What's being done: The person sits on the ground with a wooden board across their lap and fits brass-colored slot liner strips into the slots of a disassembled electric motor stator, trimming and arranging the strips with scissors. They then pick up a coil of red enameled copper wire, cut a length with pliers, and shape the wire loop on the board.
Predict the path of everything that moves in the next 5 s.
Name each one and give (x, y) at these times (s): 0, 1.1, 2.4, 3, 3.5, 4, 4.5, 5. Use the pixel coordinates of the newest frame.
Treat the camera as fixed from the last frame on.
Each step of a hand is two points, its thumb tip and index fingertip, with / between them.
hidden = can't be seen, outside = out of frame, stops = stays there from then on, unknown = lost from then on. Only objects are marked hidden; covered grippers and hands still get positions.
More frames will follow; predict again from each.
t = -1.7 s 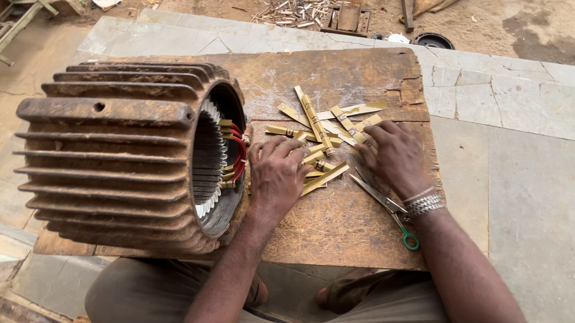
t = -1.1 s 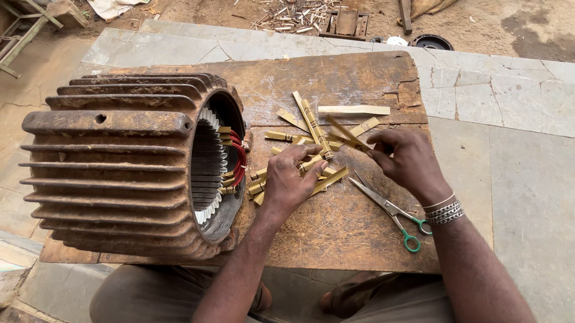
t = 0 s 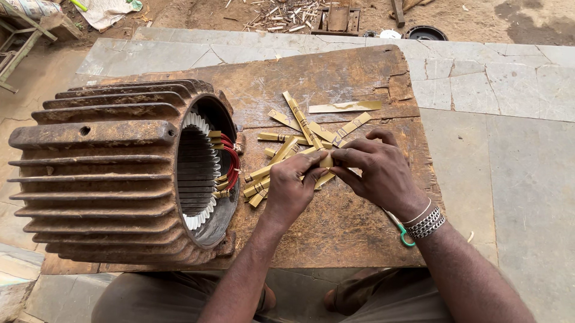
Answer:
brass-colored liner strip: (327, 160) (328, 164) (327, 164) (298, 168) hidden hidden hidden hidden
brass-colored liner strip: (329, 135) (329, 135) (329, 135) (329, 135) (340, 141) (324, 157) (324, 166) (318, 166)
left hand: (328, 169)/(327, 152) (318, 167)/(321, 157) (323, 167)/(320, 158) (293, 163)/(289, 156) (305, 155)/(295, 139) (322, 166)/(322, 155) (314, 172)/(322, 162) (314, 168)/(312, 158)
right hand: (332, 171)/(332, 156) (331, 171)/(336, 164) (333, 172)/(339, 165) (363, 148)/(368, 137) (349, 152)/(360, 148) (323, 174)/(327, 158) (328, 172)/(332, 166) (330, 172)/(337, 164)

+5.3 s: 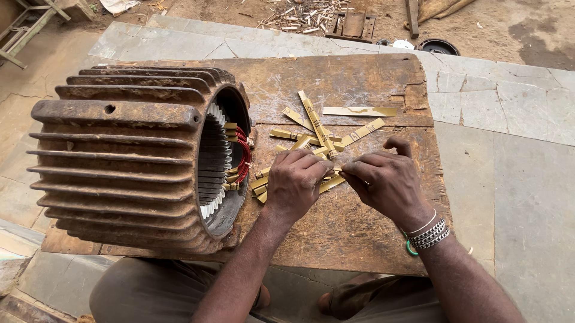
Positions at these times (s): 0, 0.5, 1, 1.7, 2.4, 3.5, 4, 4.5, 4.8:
brass-colored liner strip: (360, 111) (360, 111) (360, 111) (355, 115) (353, 138) (334, 163) (335, 168) (335, 168) (330, 166)
left hand: (328, 171)/(326, 167) (331, 172)/(333, 167) (329, 175)/(326, 164) (321, 176)/(318, 156) (317, 180)/(314, 162) (332, 166)/(331, 155) (321, 172)/(330, 163) (322, 171)/(327, 163) (322, 168)/(319, 163)
right hand: (340, 174)/(346, 171) (341, 176)/(348, 174) (338, 179)/(343, 171) (374, 128)/(371, 109) (363, 138)/(368, 135) (334, 173)/(337, 163) stops

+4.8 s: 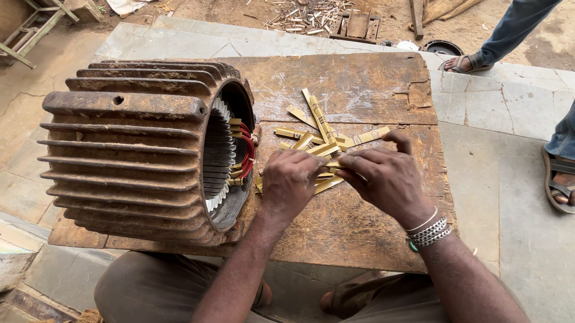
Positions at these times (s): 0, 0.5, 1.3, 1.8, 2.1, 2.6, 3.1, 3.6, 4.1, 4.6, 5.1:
brass-colored liner strip: (333, 162) (336, 168) (334, 167) (313, 167) hidden hidden hidden hidden hidden hidden hidden
brass-colored liner strip: (363, 138) (363, 138) (363, 138) (351, 144) (353, 155) (357, 163) (351, 159) (342, 159) (341, 162) (339, 163) (335, 161)
left hand: (325, 166)/(322, 161) (328, 169)/(330, 166) (324, 168)/(325, 164) (318, 174)/(311, 156) (322, 176)/(316, 160) (342, 169)/(337, 154) (344, 163)/(345, 155) (337, 166)/(335, 156) (330, 166)/(337, 158) (328, 166)/(331, 162) (328, 164)/(323, 155)
right hand: (340, 172)/(343, 163) (341, 174)/(344, 170) (345, 173)/(346, 167) (366, 145)/(360, 138) (382, 154)/(375, 145) (362, 171)/(358, 157) (353, 163)/(354, 153) (345, 171)/(348, 163) (344, 169)/(344, 163) (342, 172)/(346, 167) (343, 171)/(346, 162)

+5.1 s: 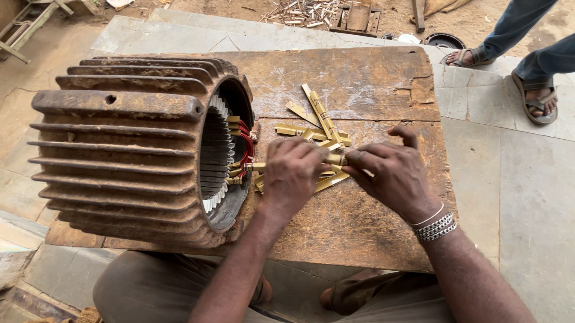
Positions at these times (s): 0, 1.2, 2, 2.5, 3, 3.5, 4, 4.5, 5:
brass-colored liner strip: (303, 113) (303, 113) (305, 112) (307, 111) (339, 157) (341, 154) (342, 158) (339, 157) (345, 155)
left hand: (328, 161)/(323, 153) (323, 165)/(319, 163) (278, 101)/(270, 82) (292, 107)/(287, 102) (340, 167)/(337, 148) (327, 169)/(333, 157) (334, 165)/(331, 153) (316, 156)/(314, 151) (334, 157)/(332, 157)
right hand: (344, 169)/(347, 159) (343, 172)/(343, 165) (373, 155)/(373, 143) (365, 144)/(371, 130) (340, 169)/(347, 158) (341, 169)/(346, 165) (346, 170)/(351, 162) (349, 168)/(356, 159) (348, 167)/(351, 161)

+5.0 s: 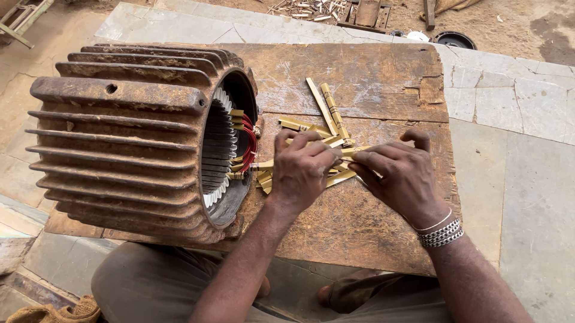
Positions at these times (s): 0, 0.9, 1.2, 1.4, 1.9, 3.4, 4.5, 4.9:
green-handled scissors: (408, 210) (408, 210) (408, 210) (408, 210) (408, 210) (408, 210) (408, 210) (363, 188)
bunch of brass-colored liner strips: (331, 145) (331, 145) (331, 145) (331, 145) (290, 159) (347, 103) (328, 100) (334, 102)
left hand: (338, 155)/(336, 155) (336, 151)/(335, 155) (339, 151)/(328, 122) (331, 181)/(312, 136) (337, 241)/(328, 211) (348, 244)/(341, 224) (345, 242)/(340, 223) (351, 244)/(344, 224)
right hand: (352, 166)/(355, 159) (358, 159)/(360, 157) (369, 154)/(373, 144) (365, 161)/(377, 129) (301, 192)/(294, 136) (292, 110)/(296, 76) (334, 130)/(346, 85) (392, 211)/(395, 188)

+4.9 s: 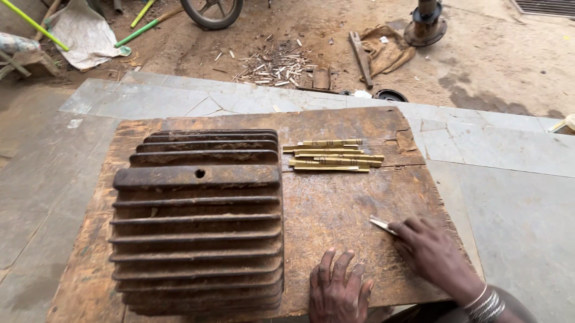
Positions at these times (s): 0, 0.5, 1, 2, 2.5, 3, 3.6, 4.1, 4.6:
green-handled scissors: (391, 229) (355, 134) (325, 134) hidden hidden hidden hidden hidden hidden
left hand: (370, 285)/(358, 267) (369, 291)/(358, 274) (370, 293)/(358, 277) (448, 322)/(455, 305) outside outside outside outside outside
right hand: (395, 247)/(391, 224) (354, 141)/(346, 134) (323, 133)/(314, 125) outside outside outside outside outside outside

